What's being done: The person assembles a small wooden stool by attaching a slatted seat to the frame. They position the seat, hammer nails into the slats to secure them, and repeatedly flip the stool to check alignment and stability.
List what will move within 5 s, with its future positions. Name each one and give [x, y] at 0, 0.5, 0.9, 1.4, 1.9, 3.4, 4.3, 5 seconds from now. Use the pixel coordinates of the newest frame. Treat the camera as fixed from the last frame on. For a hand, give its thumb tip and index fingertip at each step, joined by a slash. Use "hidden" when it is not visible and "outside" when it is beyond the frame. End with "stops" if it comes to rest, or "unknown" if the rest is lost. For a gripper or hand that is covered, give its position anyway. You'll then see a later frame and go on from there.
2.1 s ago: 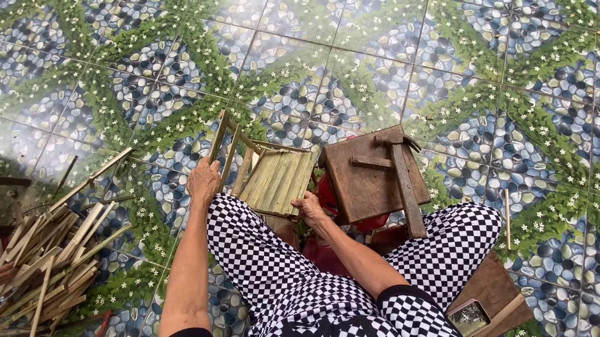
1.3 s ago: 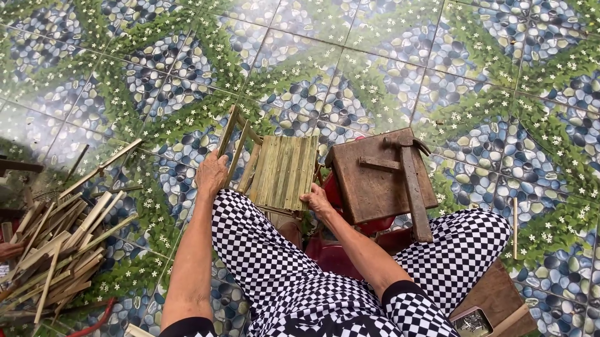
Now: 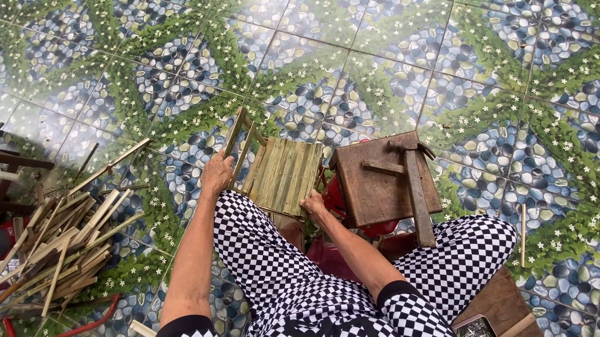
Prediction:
slatted bamboo seat panel: [286, 177] [286, 184] [287, 182] [287, 178] [284, 176] [286, 179] [286, 184] [310, 155]
left hand: [231, 159]/[229, 158] [233, 159]/[230, 157] [234, 160]/[232, 158] [236, 159]/[232, 157] [238, 158]/[232, 155] [237, 158]/[234, 156] [238, 160]/[235, 160] [238, 147]/[223, 138]
right hand: [299, 200]/[311, 190] [294, 205]/[306, 196] [305, 207]/[308, 201] [302, 201]/[312, 191] [295, 200]/[309, 184] [305, 204]/[306, 197] [295, 201]/[303, 198] [336, 184]/[343, 174]

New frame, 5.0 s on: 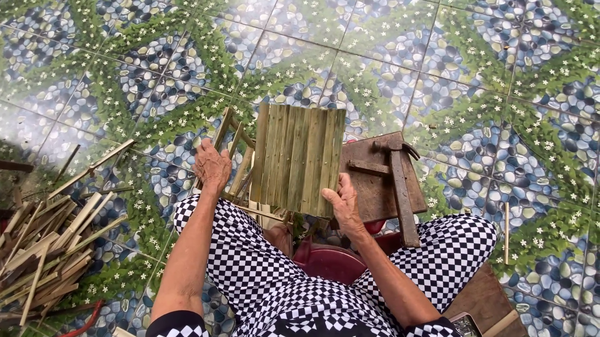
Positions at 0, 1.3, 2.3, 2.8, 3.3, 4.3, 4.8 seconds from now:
slatted bamboo seat panel: [297, 159] [327, 165] [284, 168] [314, 188] [353, 177] [376, 186] [375, 187]
claw hammer with wooden handle: [401, 190] [401, 190] [404, 190] [435, 197] [566, 302] [484, 331] [484, 331]
small dark rectangular block: [368, 168] [368, 168] [368, 168] [410, 156] [567, 242] [479, 295] [482, 296]
left hand: [225, 150]/[209, 141] [291, 184]/[282, 164] [277, 201]/[269, 198] [296, 216]/[290, 211] [331, 199]/[317, 191] [351, 203]/[347, 198] [332, 210]/[329, 205]
right hand: [323, 188]/[329, 178] [357, 192]/[360, 183] [379, 178]/[385, 167] [409, 174]/[419, 161] [547, 261]/[567, 252] [475, 309]/[489, 305] [483, 315]/[504, 308]

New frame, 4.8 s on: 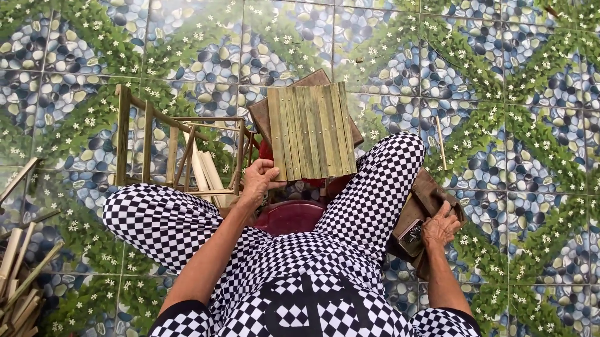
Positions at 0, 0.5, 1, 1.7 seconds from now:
bamboo chair frame: [183, 153] [183, 153] [190, 151] [189, 141]
left hand: [278, 167]/[274, 164] [169, 127]/[149, 121] [138, 138]/[132, 141] [139, 124]/[142, 130]
right hand: [433, 219]/[448, 208] [439, 213]/[459, 206] [348, 142]/[363, 125] [335, 137]/[351, 130]

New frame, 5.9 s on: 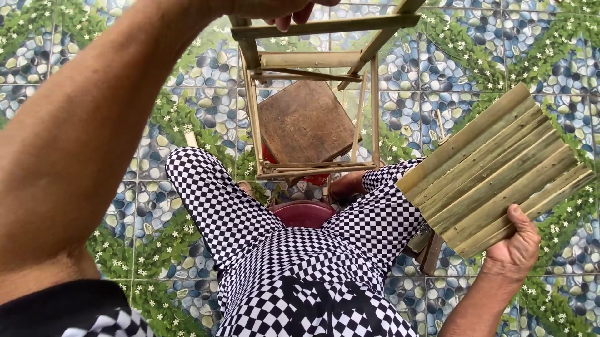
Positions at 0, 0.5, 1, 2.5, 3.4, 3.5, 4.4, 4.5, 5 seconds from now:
bamboo chair frame: hidden [313, 98] [315, 79] stops
slatted bamboo seat panel: [495, 171] [454, 171] [349, 167] [310, 150] [308, 134] stops
right hand: [512, 206]/[518, 207] [476, 198]/[480, 191] [380, 172]/[382, 159] [317, 192]/[313, 182] [314, 175]/[313, 171] [314, 176]/[313, 172] [327, 179]/[315, 184] stops

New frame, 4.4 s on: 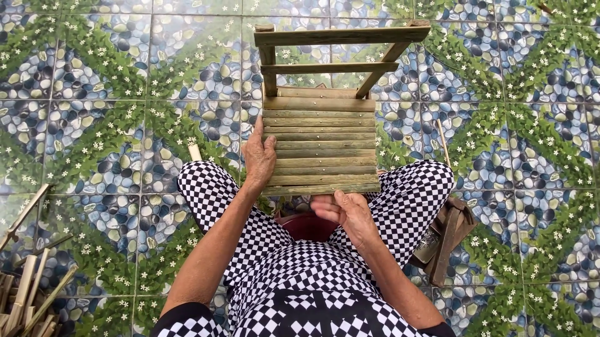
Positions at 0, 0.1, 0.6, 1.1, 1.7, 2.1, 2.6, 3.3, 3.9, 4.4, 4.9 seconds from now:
claw hammer with wooden handle: [448, 242] [448, 242] [448, 242] [448, 242] [448, 242] [448, 242] [448, 242] [448, 242] [448, 235] [455, 232] [515, 227]
left hand: [271, 138]/[260, 115] [272, 138]/[261, 116] [267, 144]/[262, 124] [265, 158]/[261, 133] [282, 190]/[258, 152] [278, 186]/[256, 154] [278, 174]/[261, 159] [290, 174]/[257, 158] [291, 177]/[257, 152] [300, 190]/[258, 138] [299, 191]/[275, 149]
right hand: [336, 190]/[325, 195] [338, 188]/[325, 200] [337, 189]/[326, 197] [338, 189]/[327, 194] [337, 189]/[324, 192] [336, 188]/[324, 192] [334, 188]/[323, 194] [335, 188]/[322, 194] [432, 231]/[446, 234] [441, 237]/[457, 242] [493, 228]/[495, 229]

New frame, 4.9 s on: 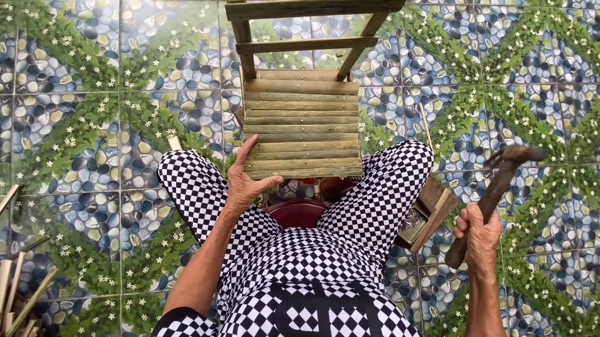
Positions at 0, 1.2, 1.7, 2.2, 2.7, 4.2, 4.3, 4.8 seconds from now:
claw hammer with wooden handle: [489, 203] [351, 199] [349, 200] [353, 188] [352, 182] [309, 182] [313, 177] [331, 176]
right hand: [470, 206]/[472, 207] [360, 217]/[363, 202] [358, 213]/[357, 192] [360, 201]/[362, 182] [359, 198]/[362, 179] [321, 194]/[316, 175] [329, 191]/[325, 172] [338, 188]/[338, 170]

